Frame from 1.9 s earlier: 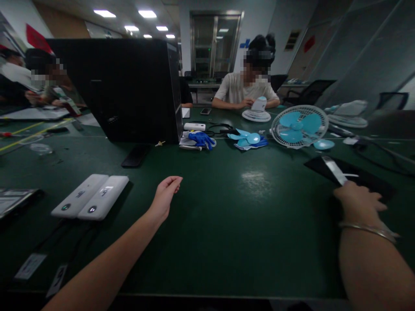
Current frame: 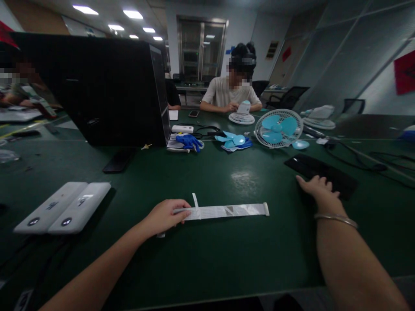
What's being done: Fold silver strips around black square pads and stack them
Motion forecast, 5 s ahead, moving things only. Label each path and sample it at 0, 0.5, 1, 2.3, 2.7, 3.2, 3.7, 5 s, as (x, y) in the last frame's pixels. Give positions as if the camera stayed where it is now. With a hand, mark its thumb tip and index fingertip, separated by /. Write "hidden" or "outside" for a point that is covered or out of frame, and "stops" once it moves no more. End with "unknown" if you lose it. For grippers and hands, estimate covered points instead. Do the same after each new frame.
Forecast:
silver ribbon cable strip: (217, 212) (217, 212) (217, 214) (207, 220) (202, 212) (206, 211) (208, 213) (209, 214)
black square pad: (321, 175) (294, 175) (292, 174) (197, 200) stops
left hand: (189, 212)/(191, 213) (189, 212)/(192, 213) (190, 212)/(191, 214) (188, 222)/(184, 222) (191, 212)/(191, 212) (189, 212)/(192, 212) (192, 223)/(201, 214) (197, 233)/(205, 209)
right hand: (301, 172)/(318, 175) (266, 179)/(277, 175) (271, 173)/(287, 167) (218, 209)/(204, 199) (214, 216)/(198, 211) (220, 215)/(205, 208) (220, 217)/(206, 212) (213, 230)/(201, 201)

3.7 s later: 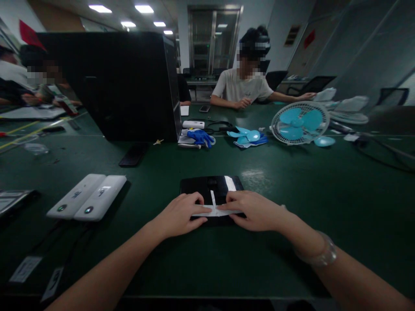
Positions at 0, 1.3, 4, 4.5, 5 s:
silver ribbon cable strip: (222, 211) (222, 211) hidden hidden (286, 178)
black square pad: (211, 198) (212, 198) hidden (368, 183) (368, 183)
left hand: (205, 220)/(213, 211) (211, 230)/(218, 207) (185, 180)/(192, 185) (185, 181)/(192, 185) (191, 185)/(196, 186)
right hand: (234, 216)/(219, 210) (226, 228)/(214, 199) unknown

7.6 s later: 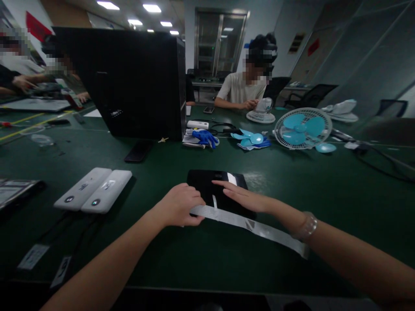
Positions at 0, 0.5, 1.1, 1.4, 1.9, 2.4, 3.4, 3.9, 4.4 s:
silver ribbon cable strip: (235, 219) (227, 208) (222, 219) (223, 220) (224, 220) (225, 220) (294, 182) hidden hidden
black square pad: (217, 192) (216, 200) (210, 201) (210, 201) (210, 202) (211, 204) (297, 174) hidden hidden
left hand: (203, 217)/(204, 208) (203, 213)/(202, 205) (205, 216)/(198, 213) (204, 217)/(196, 213) (206, 213)/(194, 209) (192, 175)/(183, 186) stops
right hand: (224, 190)/(213, 182) (231, 218)/(216, 190) (224, 225)/(210, 219) (221, 228)/(210, 220) (221, 234)/(210, 218) (224, 235)/(210, 199) (292, 184)/(300, 174) unknown

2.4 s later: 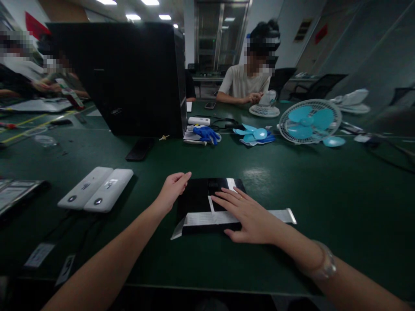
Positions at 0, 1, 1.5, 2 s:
silver ribbon cable strip: (227, 218) (299, 178) hidden hidden
black square pad: (213, 202) (303, 169) hidden hidden
right hand: (226, 233)/(212, 197) (297, 180)/(307, 170) unknown

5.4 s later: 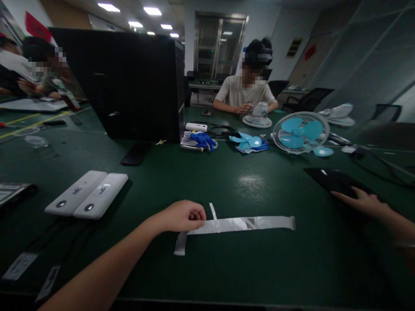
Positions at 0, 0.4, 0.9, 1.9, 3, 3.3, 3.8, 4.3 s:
silver ribbon cable strip: (232, 225) (232, 225) (231, 236) (219, 216) (222, 220) (222, 220) (222, 221) (225, 217)
black square pad: (344, 187) (252, 175) (207, 201) (207, 202) (207, 202) (207, 204) (205, 207) (209, 204)
left hand: (204, 225)/(206, 225) (204, 228)/(204, 226) (204, 231)/(201, 227) (204, 214)/(198, 215) (203, 219)/(195, 214) (195, 188)/(187, 197) (183, 178)/(177, 189) (184, 179)/(178, 189)
right hand: (333, 184)/(354, 186) (253, 188)/(257, 171) (224, 228)/(213, 195) (224, 224)/(209, 215) (219, 235)/(209, 218) (219, 236)/(210, 218) (217, 234)/(206, 200) (222, 229)/(212, 194)

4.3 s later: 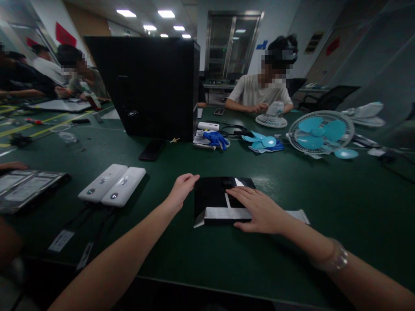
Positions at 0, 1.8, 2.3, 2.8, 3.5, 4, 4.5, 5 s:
silver ribbon cable strip: (240, 213) (373, 198) (332, 198) (281, 198) (249, 220) (250, 220) (251, 223) (248, 219)
black square pad: (226, 199) (385, 191) (402, 203) (402, 203) (402, 203) (362, 192) (343, 187) (249, 184)
left hand: (200, 175)/(194, 184) (203, 177)/(197, 186) (203, 178)/(198, 187) (212, 186)/(213, 177) (222, 217)/(221, 218) (222, 218)/(221, 219) (222, 222)/(222, 222) (221, 219)/(219, 219)
right hand: (237, 225)/(227, 191) (366, 197)/(381, 208) unknown

